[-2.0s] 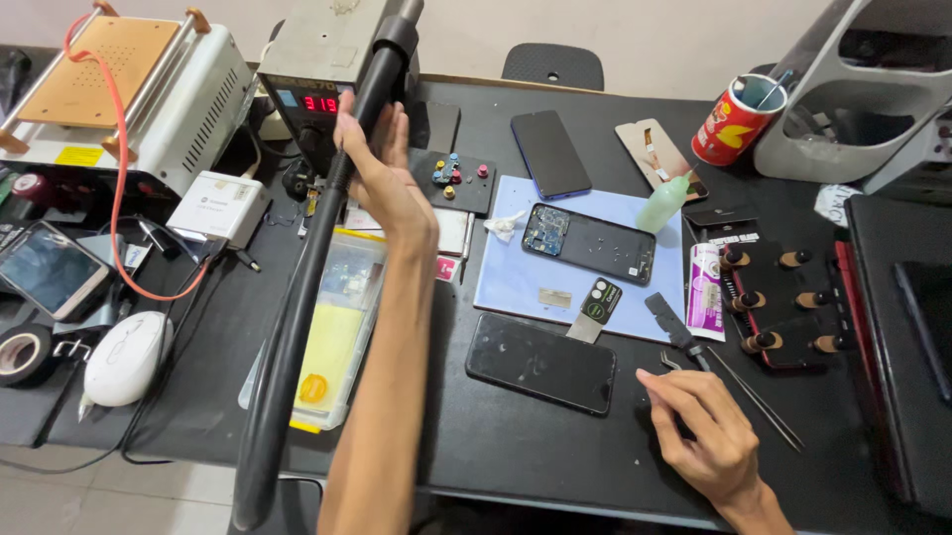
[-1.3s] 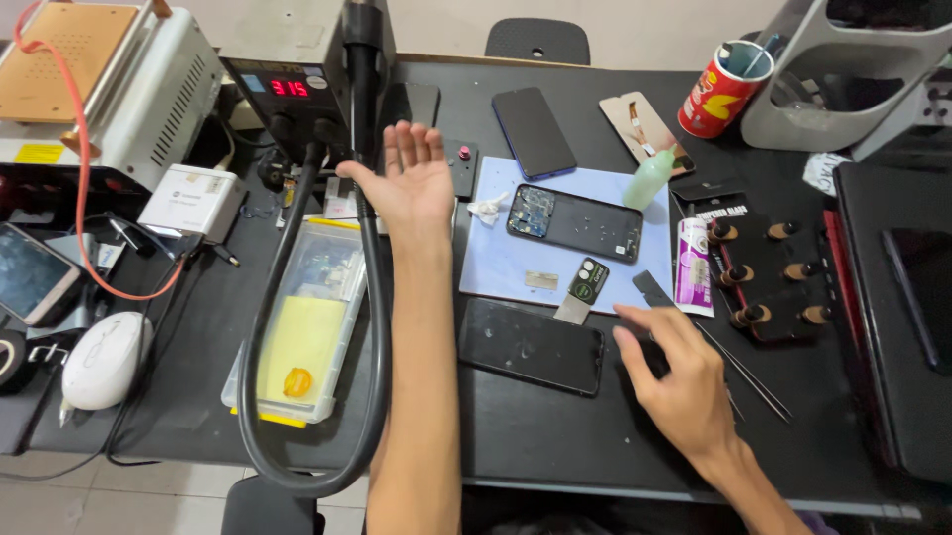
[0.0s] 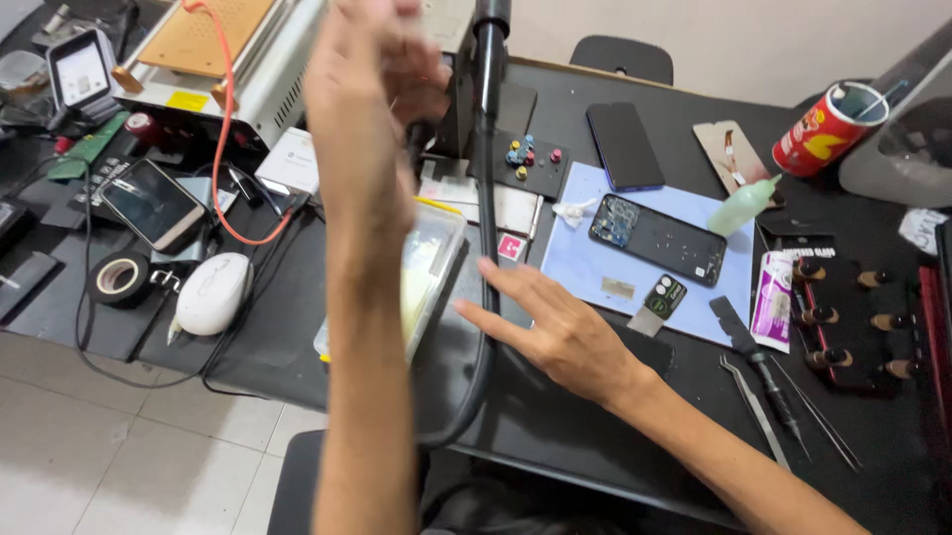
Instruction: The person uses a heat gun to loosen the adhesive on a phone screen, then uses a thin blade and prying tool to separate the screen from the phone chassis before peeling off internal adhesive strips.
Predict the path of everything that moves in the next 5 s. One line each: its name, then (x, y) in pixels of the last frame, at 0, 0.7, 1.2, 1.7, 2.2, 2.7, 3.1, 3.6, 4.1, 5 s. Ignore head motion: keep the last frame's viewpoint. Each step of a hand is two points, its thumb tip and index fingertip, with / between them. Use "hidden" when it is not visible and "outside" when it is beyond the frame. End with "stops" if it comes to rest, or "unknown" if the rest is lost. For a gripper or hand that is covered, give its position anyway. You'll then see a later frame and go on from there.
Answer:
phone screen with orange flex cable: (643, 351) (643, 351) (643, 351) (643, 351) (643, 351) (643, 351) (643, 351) (615, 351) (644, 356) (657, 370)
black phone chassis frame: (643, 354) (643, 354) (643, 354) (643, 354) (643, 354) (643, 354) (643, 354) (615, 354) (646, 356) (660, 362)
thin pry blade with black label: (659, 303) (659, 303) (659, 303) (659, 303) (659, 303) (659, 303) (659, 303) (659, 303) (659, 303) (714, 388)
clear plastic box with yellow latches: (421, 278) (421, 278) (421, 278) (421, 278) (421, 278) (376, 277) stops
left hand: (359, 11)/(405, 23) (317, 271)/(318, 237) (551, 351)/(545, 316) (497, 255)/(504, 217) (324, 288)/(313, 252) (290, 266)/(285, 239) (334, 268)/(331, 246) (546, 381)/(568, 293) (546, 374)/(573, 299) (555, 364)/(578, 334)
right hand: (513, 324)/(462, 298) (444, 351)/(439, 317) (637, 313)/(635, 289) (675, 340)/(677, 310) (535, 211)/(479, 187) (474, 223)/(446, 201) (502, 222)/(445, 199) (699, 298)/(699, 271) (701, 340)/(722, 294) (688, 390)/(697, 374)

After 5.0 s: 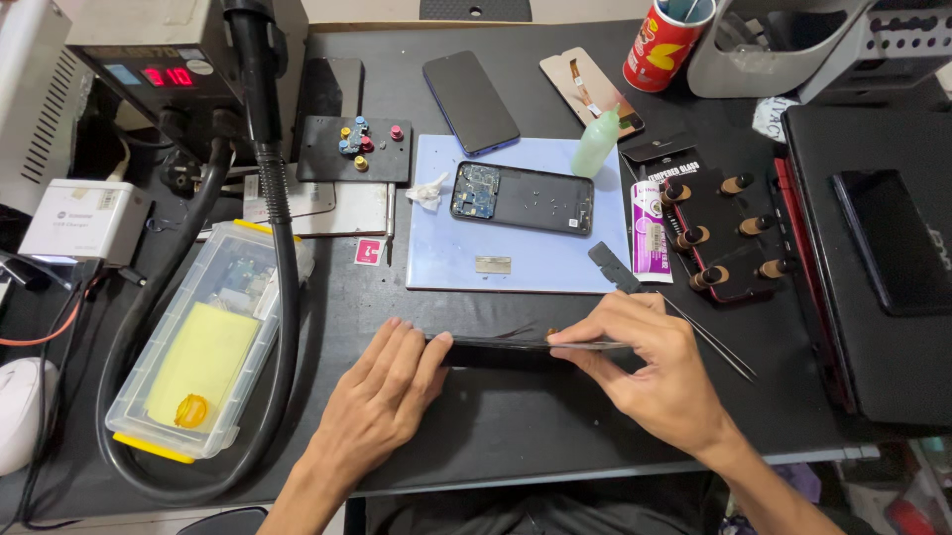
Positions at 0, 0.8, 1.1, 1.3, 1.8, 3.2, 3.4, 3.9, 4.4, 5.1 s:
phone screen with orange flex cable: (513, 354) (499, 356) (509, 351) (499, 338) (485, 322) (450, 317) (450, 321) (449, 315) stops
black phone chassis frame: (513, 345) (499, 349) (509, 340) (499, 329) (485, 316) (453, 307) (453, 311) (452, 306) stops
thin pry blade with black label: (588, 345) (557, 357) (596, 325) (625, 299) (626, 283) (537, 361) (530, 369) (512, 380) (486, 368) (484, 370)
left hand: (436, 365)/(442, 331) (437, 373)/(457, 342) (439, 368)/(436, 326) (427, 358)/(420, 312) (427, 357)/(402, 295) (426, 344)/(453, 302) (424, 339)/(459, 303) (421, 338)/(456, 305) (407, 342)/(445, 314) (413, 340)/(448, 320)
right hand: (559, 358)/(561, 341) (536, 371)/(527, 350) (583, 341)/(581, 324) (604, 322)/(601, 310) (606, 307)/(599, 296) (505, 354)/(514, 347) (502, 359)/(513, 355) (510, 392)/(520, 384) (495, 389)/(510, 398) (496, 396)/(510, 398)

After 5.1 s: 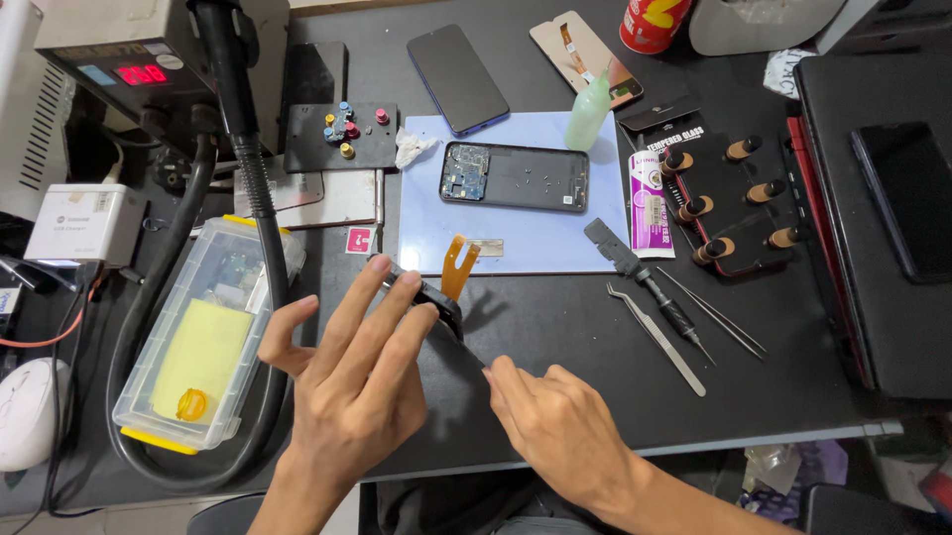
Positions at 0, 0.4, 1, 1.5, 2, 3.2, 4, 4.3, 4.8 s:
black heat gun with hose: (231, 71) (231, 71) (231, 71) (231, 71) (231, 71) (231, 71) (168, 17) (19, 67) outside
phone screen with orange flex cable: (427, 303) (428, 301) (424, 303) (431, 281) (529, 278) (510, 335) stops
black phone chassis frame: (430, 297) (431, 294) (428, 293) (438, 272) (544, 273) (511, 338) stops
thin pry blade with black label: (476, 360) (476, 361) (551, 317) (576, 371) stops
left hand: (394, 334)/(428, 312) (394, 331)/(423, 310) (467, 327)/(439, 298) (484, 318)/(475, 266) (536, 355)/(572, 306) (408, 205)/(403, 178) (164, 85)/(160, 42) (75, 38)/(91, 7) outside
right hand: (488, 386)/(502, 388) (487, 386)/(500, 385) (551, 340)/(581, 327) (519, 328)/(504, 226) (588, 352)/(566, 217) (568, 380)/(552, 288) (572, 376)/(552, 291) (576, 386)/(561, 294) (574, 385)/(558, 296)

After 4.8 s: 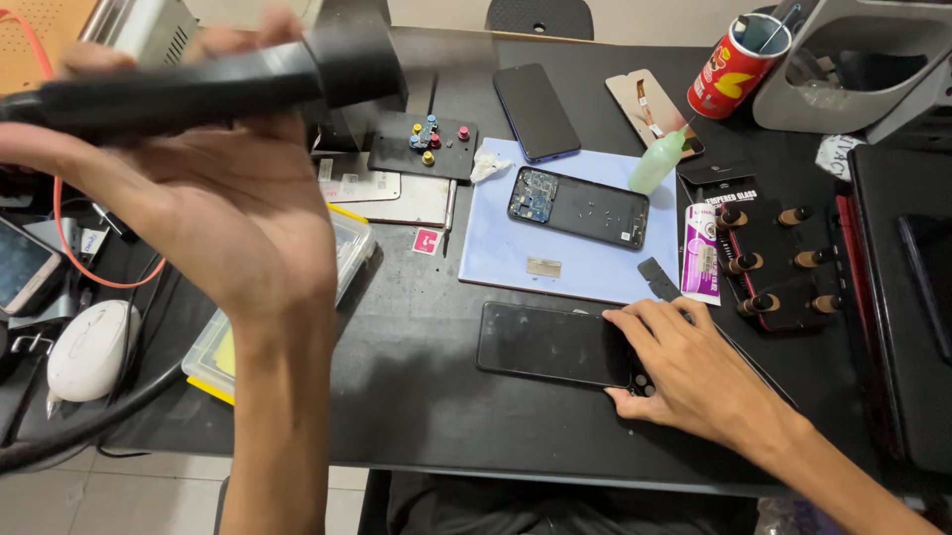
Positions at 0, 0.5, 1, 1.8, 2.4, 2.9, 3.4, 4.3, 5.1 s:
black heat gun with hose: (201, 89) (506, 216) (521, 211) (514, 224) (506, 229) (487, 237) (489, 237) (492, 248) (499, 271)
phone screen with orange flex cable: (559, 345) (560, 345) (576, 321) stops
black phone chassis frame: (559, 348) (560, 348) (576, 323) stops
left hand: outside/(148, 72) (497, 195)/(511, 155) (496, 198)/(524, 177) (521, 235)/(537, 218) (511, 250)/(524, 223) (483, 253)/(503, 211) (474, 246)/(495, 200) (477, 263)/(502, 211) (489, 284)/(511, 241)
right hand: (612, 399)/(610, 312) (615, 397)/(611, 309) (625, 375)/(630, 288) (623, 374)/(636, 292) (621, 373)/(632, 288) (621, 377)/(634, 290) (623, 376)/(634, 291) (623, 375)/(643, 295) (635, 374)/(637, 285)

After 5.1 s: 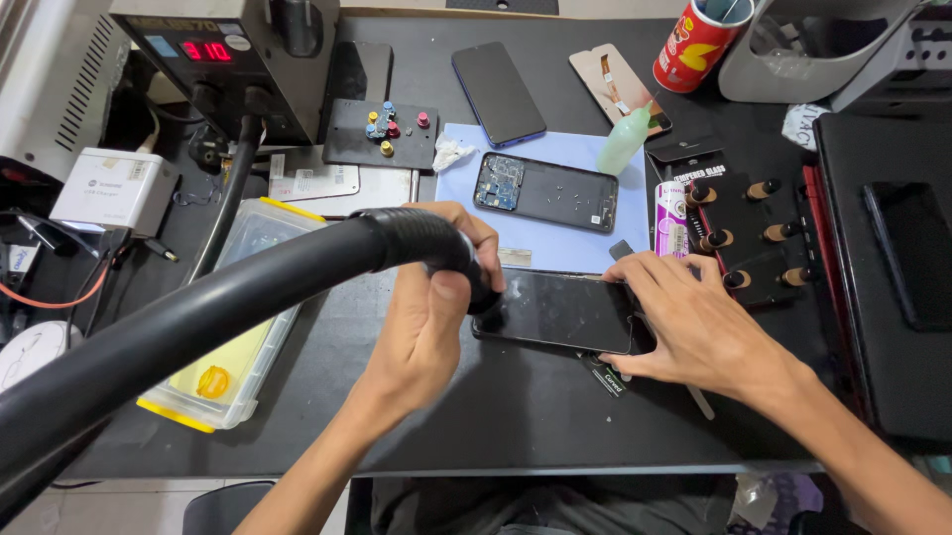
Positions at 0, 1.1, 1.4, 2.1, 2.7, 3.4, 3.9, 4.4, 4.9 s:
black heat gun with hose: (461, 267) (468, 303) (459, 295) (459, 297) (222, 65) (281, 30) (297, 58) stops
left hand: (449, 283)/(474, 235) (439, 326)/(471, 276) (431, 318)/(459, 267) (426, 321)/(455, 267) (174, 89)/(187, 59) (266, 90)/(264, 58) (289, 140)/(343, 106) (372, 139)/(408, 146) (427, 170)/(448, 171)
right hand: (612, 363)/(610, 273) (608, 331)/(600, 244) (607, 339)/(604, 246) (611, 358)/(612, 255) (607, 358)/(614, 259) (604, 361)/(610, 263) (603, 357)/(607, 262) (603, 363)/(603, 262) (601, 360)/(596, 268)

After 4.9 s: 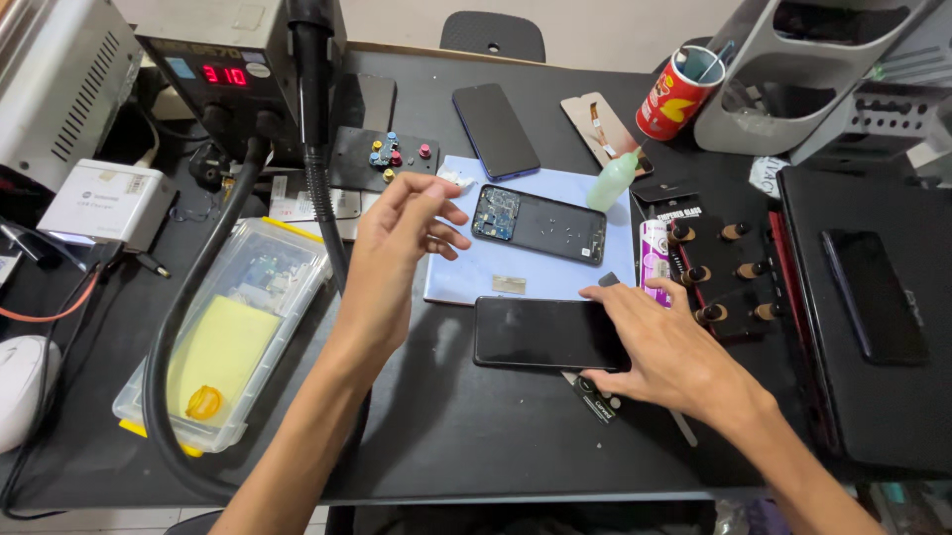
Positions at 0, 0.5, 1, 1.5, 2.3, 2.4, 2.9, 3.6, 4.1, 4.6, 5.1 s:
phone screen with orange flex cable: (553, 334) (558, 325) (613, 324) (574, 318) (579, 321) (589, 319) (635, 288) (583, 303) (567, 275) (577, 335) (558, 342)
black phone chassis frame: (553, 339) (556, 329) (586, 319) (564, 307) (566, 308) (534, 280) (485, 268) (468, 323) (484, 311) stops
left hand: (433, 190)/(452, 192) (432, 194)/(454, 197) (612, 356)/(552, 278) (583, 334)/(542, 267) (560, 321)/(537, 260) (537, 302)/(513, 242) (497, 299)/(459, 234) (473, 364)/(448, 268) (561, 294)/(568, 276) (552, 355)/(543, 347) (534, 357)/(528, 341)
right hand: (590, 378)/(586, 290) (592, 379)/(609, 292) (631, 394)/(569, 352) (598, 392)/(565, 346) (599, 396)/(575, 336) (607, 393)/(579, 337) (665, 356)/(614, 305) (636, 329)/(598, 300) (599, 335)/(585, 287) (671, 323)/(665, 294) (627, 348)/(623, 323)

